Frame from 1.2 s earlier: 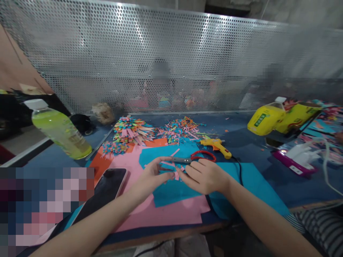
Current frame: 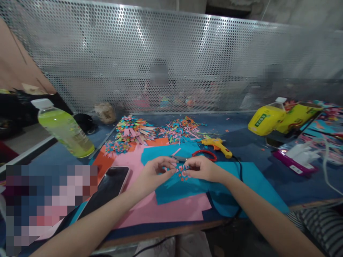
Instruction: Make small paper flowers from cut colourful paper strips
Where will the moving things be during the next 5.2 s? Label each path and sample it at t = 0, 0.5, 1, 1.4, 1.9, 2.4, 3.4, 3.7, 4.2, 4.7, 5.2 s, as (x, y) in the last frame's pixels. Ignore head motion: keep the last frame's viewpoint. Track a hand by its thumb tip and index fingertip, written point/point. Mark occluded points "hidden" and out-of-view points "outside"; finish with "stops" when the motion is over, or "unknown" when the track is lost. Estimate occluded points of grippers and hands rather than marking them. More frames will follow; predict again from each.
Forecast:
small multicoloured paper flower: (182, 172) (179, 164) (181, 164) (182, 165) (181, 172) (181, 174) (183, 174) stops
left hand: (175, 169)/(176, 163) (171, 161)/(170, 157) (169, 160)/(166, 158) (155, 151)/(153, 148) (172, 171)/(178, 163) (173, 173)/(179, 165) (173, 175)/(182, 166) (170, 175)/(179, 165) (166, 168)/(173, 160) (170, 176)/(181, 170) (171, 175)/(182, 168)
right hand: (183, 174)/(184, 174) (188, 167)/(181, 163) (189, 173)/(182, 164) (190, 172)/(182, 165) (189, 179)/(185, 172) (191, 180)/(187, 173) (190, 179)/(188, 174) (194, 176)/(189, 171) (195, 175)/(189, 169) (194, 177)/(188, 171) (194, 178)/(189, 172)

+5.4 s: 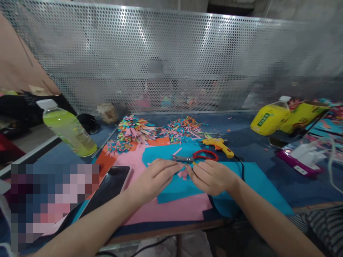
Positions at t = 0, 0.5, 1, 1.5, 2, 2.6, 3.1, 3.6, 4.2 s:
small multicoloured paper flower: (184, 172) (185, 168) (188, 155) (181, 165) (179, 174) (179, 178) stops
left hand: (172, 175)/(183, 168) (171, 172)/(181, 164) (162, 166)/(166, 165) (180, 170)/(175, 179) (180, 177)/(168, 186) (180, 181)/(167, 190) (180, 182)/(168, 190) (179, 180)/(169, 188) (180, 183)/(168, 191)
right hand: (194, 177)/(190, 171) (194, 174)/(190, 168) (193, 160)/(190, 156) (189, 170)/(182, 163) (185, 172)/(188, 168) (182, 176)/(189, 178) (184, 173)/(191, 181) (185, 177)/(183, 171) (184, 175)/(185, 176)

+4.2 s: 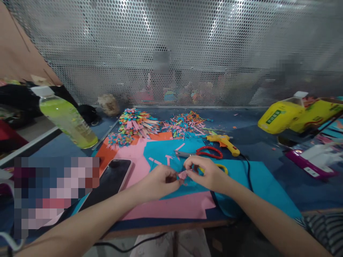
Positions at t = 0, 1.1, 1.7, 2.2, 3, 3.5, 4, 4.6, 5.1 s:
small multicoloured paper flower: (183, 176) (187, 177) (187, 176) (187, 170) (189, 166) stops
left hand: (183, 180)/(170, 188) (185, 178)/(177, 190) (181, 177)/(180, 186) (172, 178)/(171, 183) (117, 152)/(117, 146) (164, 166)/(166, 155) (183, 165)/(183, 149) (187, 170)/(186, 154) (179, 151)/(188, 153)
right hand: (188, 172)/(189, 174) (188, 174)/(193, 175) (187, 173)/(188, 169) (188, 168)/(191, 160) (189, 163)/(191, 157) (189, 165)/(190, 159) (190, 169)/(185, 164) (195, 162)/(191, 162) (194, 163)/(187, 161)

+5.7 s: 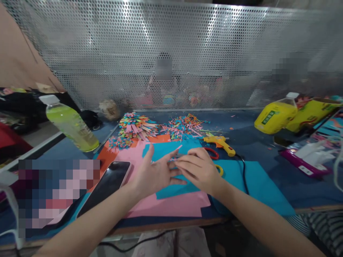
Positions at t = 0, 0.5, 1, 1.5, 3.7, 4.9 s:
small multicoloured paper flower: (174, 163) (173, 160) (182, 170) hidden (184, 167) (183, 168)
left hand: (155, 144)/(183, 150) (150, 144)/(178, 144) (147, 143)/(179, 145) (146, 143)/(184, 148) (179, 166)/(186, 160) (180, 167)/(188, 158)
right hand: (181, 170)/(175, 165) (176, 168)/(172, 168) (185, 167)/(180, 160) (200, 163)/(193, 159) (208, 164)/(197, 153) unknown

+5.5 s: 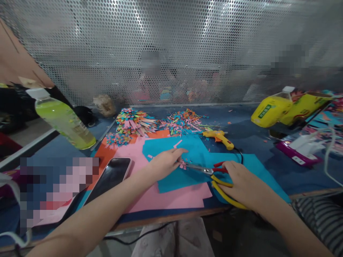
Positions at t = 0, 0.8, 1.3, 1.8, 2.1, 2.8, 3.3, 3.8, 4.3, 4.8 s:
small multicoloured paper flower: (183, 164) (183, 164) (182, 164) (181, 164) (181, 164) (182, 167) (182, 166) (181, 164) (179, 165) (180, 157)
scissors with red and yellow handles: (213, 173) (211, 172) (209, 173) (208, 172) (209, 172) (209, 172) (208, 171) (207, 170) (205, 169) (206, 165)
left hand: (180, 162)/(188, 153) (179, 165)/(186, 152) (176, 166)/(184, 150) (174, 169)/(184, 149) (175, 163)/(182, 146) (179, 162)/(189, 149) (180, 162)/(189, 150) (179, 161)/(188, 150) (178, 160)/(186, 148) (175, 152)/(177, 144)
right hand: (217, 181)/(220, 172) (215, 180)/(219, 174) (215, 180)/(216, 172) (211, 180)/(216, 172) (214, 180)/(217, 172) (213, 179)/(218, 171) (213, 180)/(214, 169) (211, 179)/(216, 171) (210, 177)/(214, 170) (210, 175)/(215, 166)

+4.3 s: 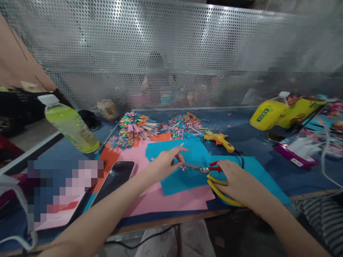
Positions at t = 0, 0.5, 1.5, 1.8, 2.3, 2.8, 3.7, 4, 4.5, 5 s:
small multicoloured paper flower: (184, 167) (185, 160) (185, 160) (186, 159) (186, 162) (186, 162) (188, 160) (188, 160) (187, 161) (183, 155)
scissors with red and yellow handles: (208, 171) (208, 168) (207, 163) (208, 166) (209, 166) (212, 167) (212, 155) (211, 152) stops
left hand: (181, 163)/(189, 152) (178, 155)/(180, 147) (176, 156)/(181, 150) (176, 161)/(189, 151) (180, 162)/(193, 152) (183, 163)/(194, 152) (177, 145)/(175, 134) (176, 145)/(174, 138) (180, 151)/(182, 149) (175, 147)/(178, 146)
right hand: (212, 179)/(217, 172) (212, 177)/(217, 168) (211, 172)/(215, 158) (212, 174)/(215, 162) (214, 175)/(216, 165) (218, 175)/(215, 165) unknown

